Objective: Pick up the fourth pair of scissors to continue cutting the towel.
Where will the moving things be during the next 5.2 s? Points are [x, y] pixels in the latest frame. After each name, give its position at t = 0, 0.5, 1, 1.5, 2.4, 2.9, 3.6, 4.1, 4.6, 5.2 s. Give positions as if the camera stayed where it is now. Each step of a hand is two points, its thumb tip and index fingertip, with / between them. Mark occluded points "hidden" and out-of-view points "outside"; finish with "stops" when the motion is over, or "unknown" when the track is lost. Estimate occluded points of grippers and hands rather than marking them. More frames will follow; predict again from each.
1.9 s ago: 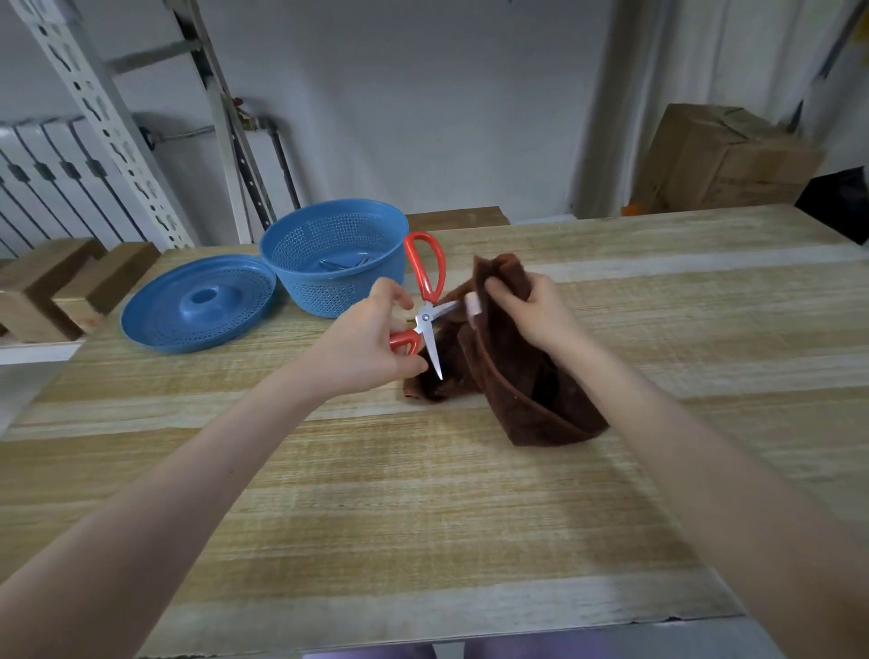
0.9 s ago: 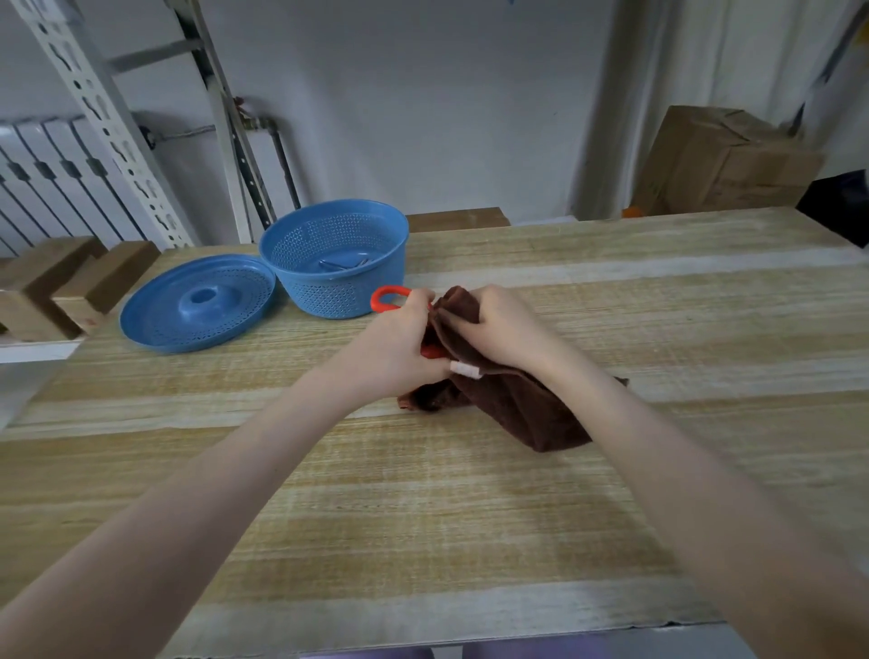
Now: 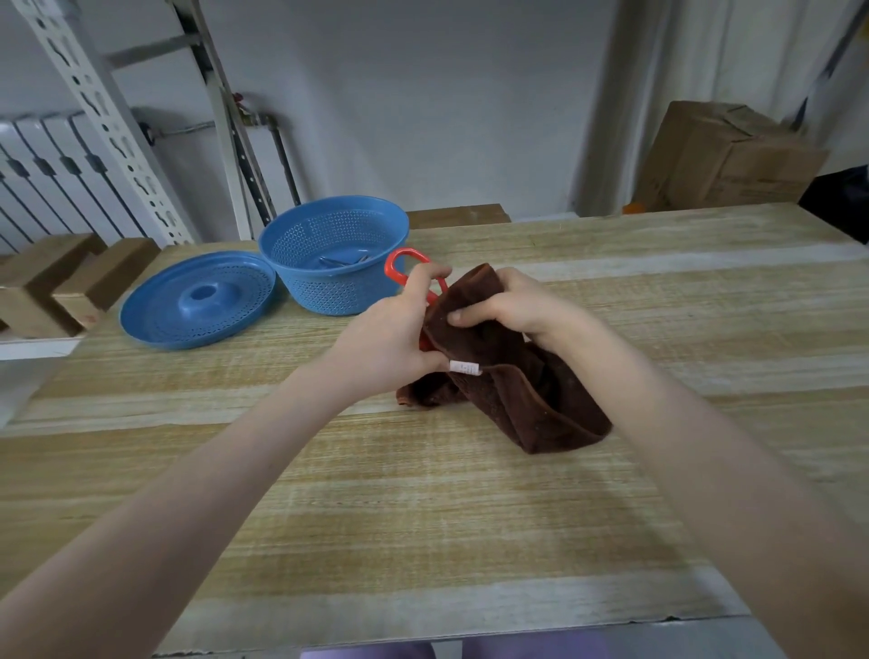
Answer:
red-handled scissors: [414, 274] [433, 268] [443, 268] [446, 306] [443, 262] [424, 300] [421, 259] [403, 279] [405, 283] [395, 323]
brown towel: [508, 374] [508, 372] [507, 374] [517, 339] [498, 368] [517, 348] [489, 358] [477, 374] [465, 391] [496, 349]
left hand: [456, 355]/[445, 274] [455, 349]/[447, 291] [454, 350]/[447, 287] [442, 355]/[436, 277] [433, 340]/[424, 240] [421, 342]/[413, 243] [413, 341]/[407, 238] [418, 319]/[383, 236] [419, 340]/[418, 272] [395, 297]/[398, 319]
right hand: [448, 322]/[445, 305] [462, 313]/[460, 311] [462, 306]/[465, 310] [501, 246]/[500, 241] [444, 300]/[461, 315] [497, 272]/[493, 277] [438, 301]/[436, 304] unknown

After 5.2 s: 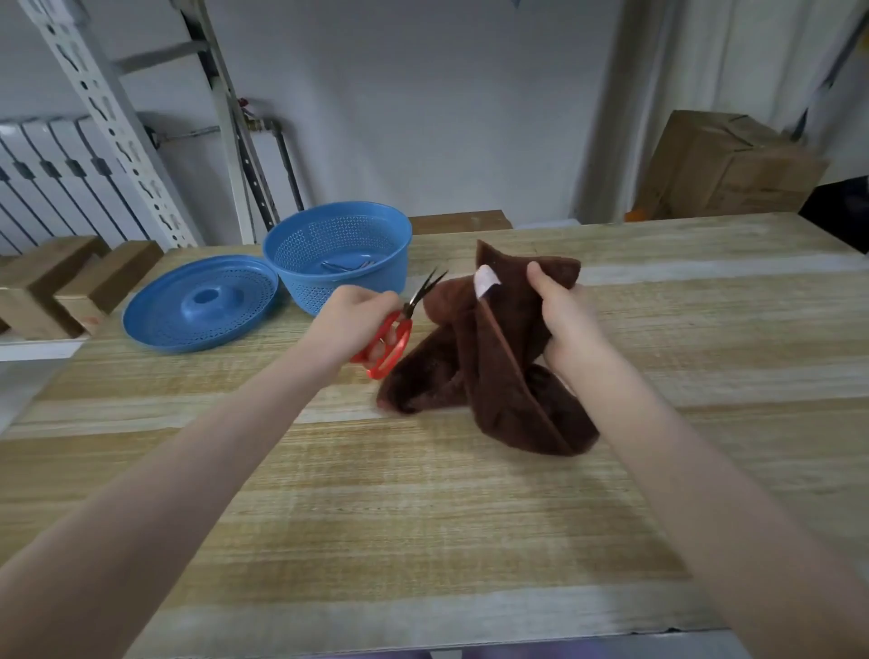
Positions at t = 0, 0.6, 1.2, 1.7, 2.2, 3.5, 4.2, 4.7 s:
red-handled scissors: [398, 329] [423, 329] [414, 345] [424, 344] [428, 344] [389, 349] [408, 272] [417, 274]
brown towel: [498, 356] [479, 383] [464, 382] [466, 384] [501, 357] [463, 393] [464, 390] [511, 348]
left hand: [398, 303]/[400, 326] [414, 298]/[433, 324] [435, 314]/[442, 326] [433, 314]/[444, 330] [419, 318]/[433, 342] [407, 320]/[417, 327] [437, 343]/[443, 316] [417, 321]/[434, 281]
right hand: [522, 262]/[516, 273] [468, 289]/[448, 293] [449, 303]/[443, 300] [449, 307]/[445, 323] [538, 283]/[492, 300] [433, 335]/[432, 323] [449, 308]/[438, 307] [554, 268]/[536, 272]

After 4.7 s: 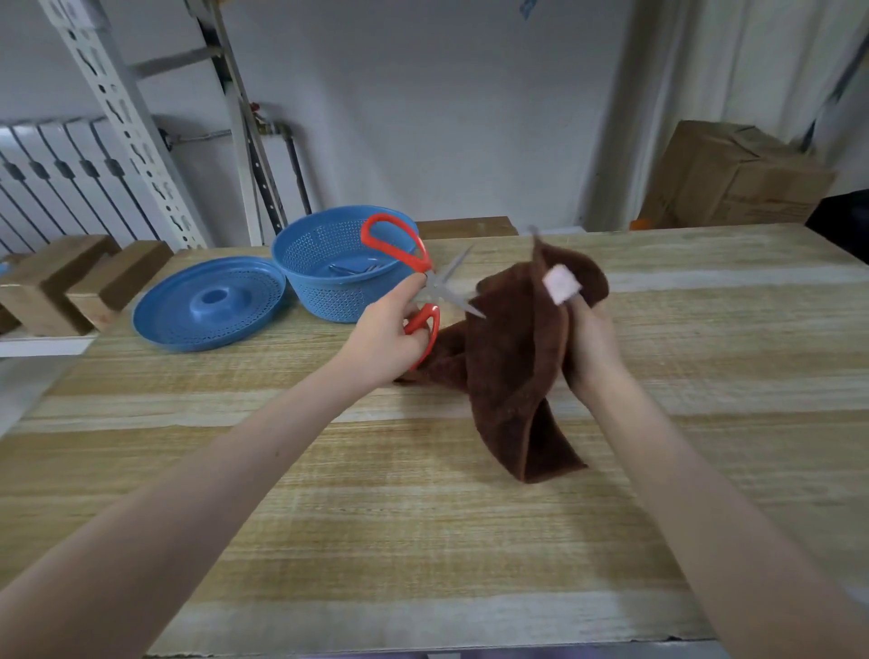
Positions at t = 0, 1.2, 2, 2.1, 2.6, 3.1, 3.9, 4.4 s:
red-handled scissors: [424, 279] [444, 259] [454, 306] [446, 301] [439, 309] [434, 302] [404, 264] [435, 270]
brown towel: [515, 353] [475, 385] [495, 369] [503, 369] [518, 363] [510, 363] [484, 374] [478, 389]
left hand: [422, 325]/[440, 285] [433, 340]/[469, 294] [439, 344]/[478, 296] [431, 343]/[469, 292] [418, 352]/[464, 302] [414, 346]/[457, 291] [408, 304]/[421, 254] [420, 339]/[456, 301]
right hand: [559, 275]/[541, 279] [450, 296]/[447, 298] [500, 261]/[482, 299] [497, 260]/[473, 303] [546, 287]/[538, 306] [524, 267]/[507, 294] [477, 293]/[485, 297] [443, 303]/[440, 303]

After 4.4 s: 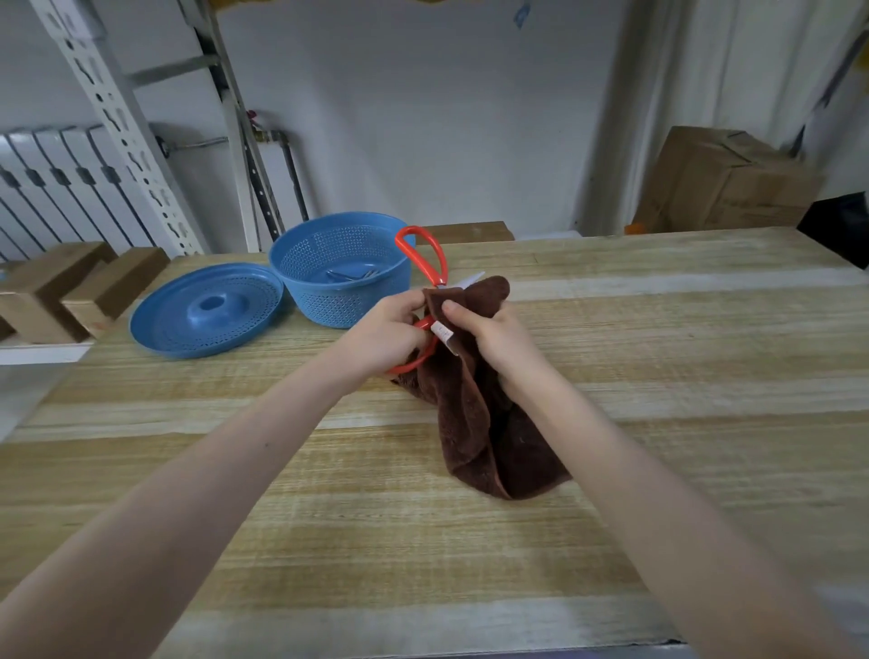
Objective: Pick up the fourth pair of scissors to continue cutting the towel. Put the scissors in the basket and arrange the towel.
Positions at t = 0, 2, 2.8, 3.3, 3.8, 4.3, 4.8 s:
red-handled scissors: [432, 276] [430, 291] [442, 294] [433, 283] [433, 254] [384, 253] [431, 285]
brown towel: [475, 394] [465, 386] [473, 377] [462, 383] [459, 386] [476, 377] [473, 389]
left hand: [417, 345]/[453, 306] [417, 332]/[452, 303] [421, 335]/[467, 289] [408, 341]/[458, 302] [416, 340]/[453, 323] [386, 293]/[394, 249] [415, 317]/[445, 281]
right hand: [440, 308]/[437, 309] [439, 284]/[447, 302] [473, 269]/[463, 298] [452, 287]/[441, 307] [449, 296]/[444, 304] [477, 322]/[487, 313] [463, 275]/[470, 206]

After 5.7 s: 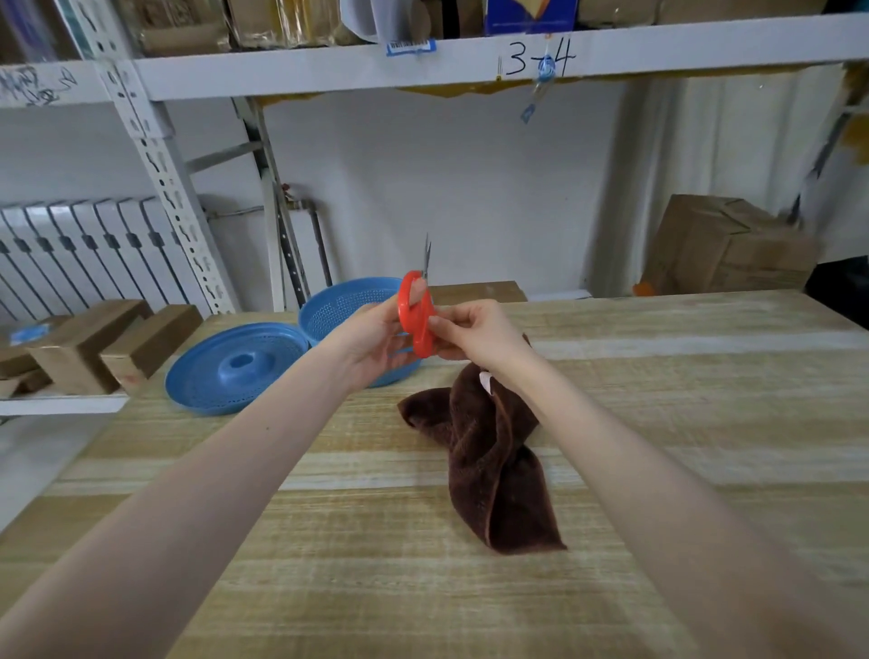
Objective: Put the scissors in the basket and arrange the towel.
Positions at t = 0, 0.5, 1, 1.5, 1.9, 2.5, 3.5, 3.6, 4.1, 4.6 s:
red-handled scissors: [418, 304] [365, 319] [382, 339] [382, 339] [382, 339] [382, 339] [382, 339] [382, 339] [382, 339] hidden
brown towel: [489, 451] [489, 451] [479, 408] [506, 368] [563, 254] [549, 350] [556, 354] stops
blue basket lid: [238, 367] [238, 367] [238, 367] [238, 367] [238, 367] [238, 367] [238, 367] [231, 357] [226, 224] [363, 285]
left hand: [428, 285]/[440, 311] [375, 305]/[345, 318] [360, 312]/[359, 315] [447, 345]/[448, 319] [463, 188]/[465, 166] [487, 321]/[486, 313] [267, 403]/[256, 404] [250, 399]/[255, 400] [198, 224]/[205, 230] [306, 295]/[292, 309]
right hand: [428, 319]/[423, 328] [452, 379]/[488, 368] [463, 326]/[461, 320] [544, 277]/[545, 272] [688, 202]/[686, 194] [636, 314]/[632, 316] [362, 333]/[353, 337] [350, 342]/[349, 341] [368, 304]/[367, 309] [420, 286]/[424, 289]

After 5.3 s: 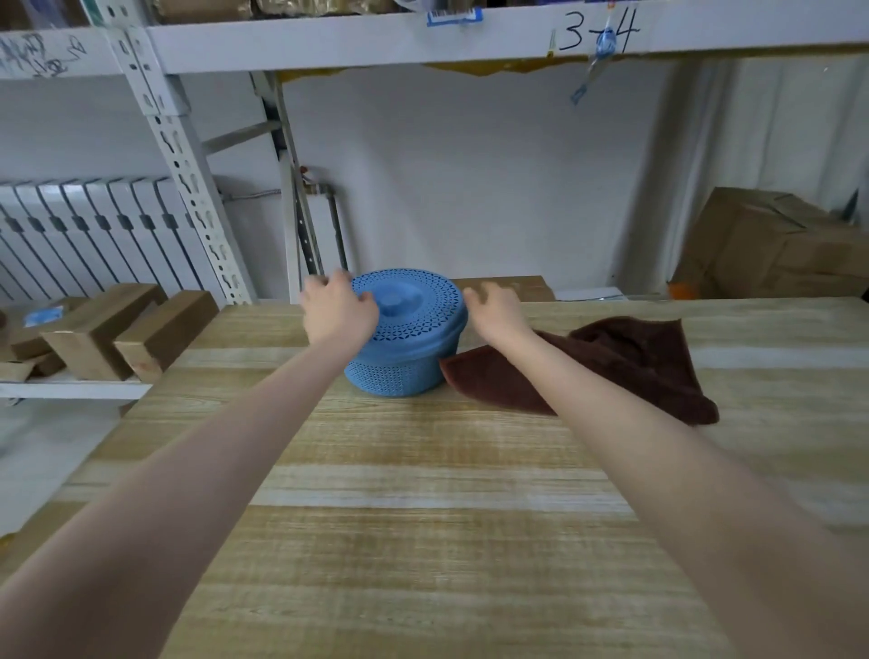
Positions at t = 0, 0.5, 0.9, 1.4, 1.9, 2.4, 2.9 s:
brown towel: [604, 364] [578, 377] [600, 335] [635, 336] [606, 351] [657, 359] [632, 324]
left hand: [361, 291]/[345, 276] [482, 396]/[479, 353] [533, 241]/[525, 232] [519, 260]/[522, 264] [560, 332]/[549, 328] [565, 385]/[557, 374] [514, 244]/[519, 248]
right hand: [468, 288]/[478, 294] [600, 395]/[630, 382] [627, 396]/[635, 400] [727, 347]/[723, 341] [675, 349]/[672, 343] [770, 349]/[757, 329] [716, 334]/[723, 346]

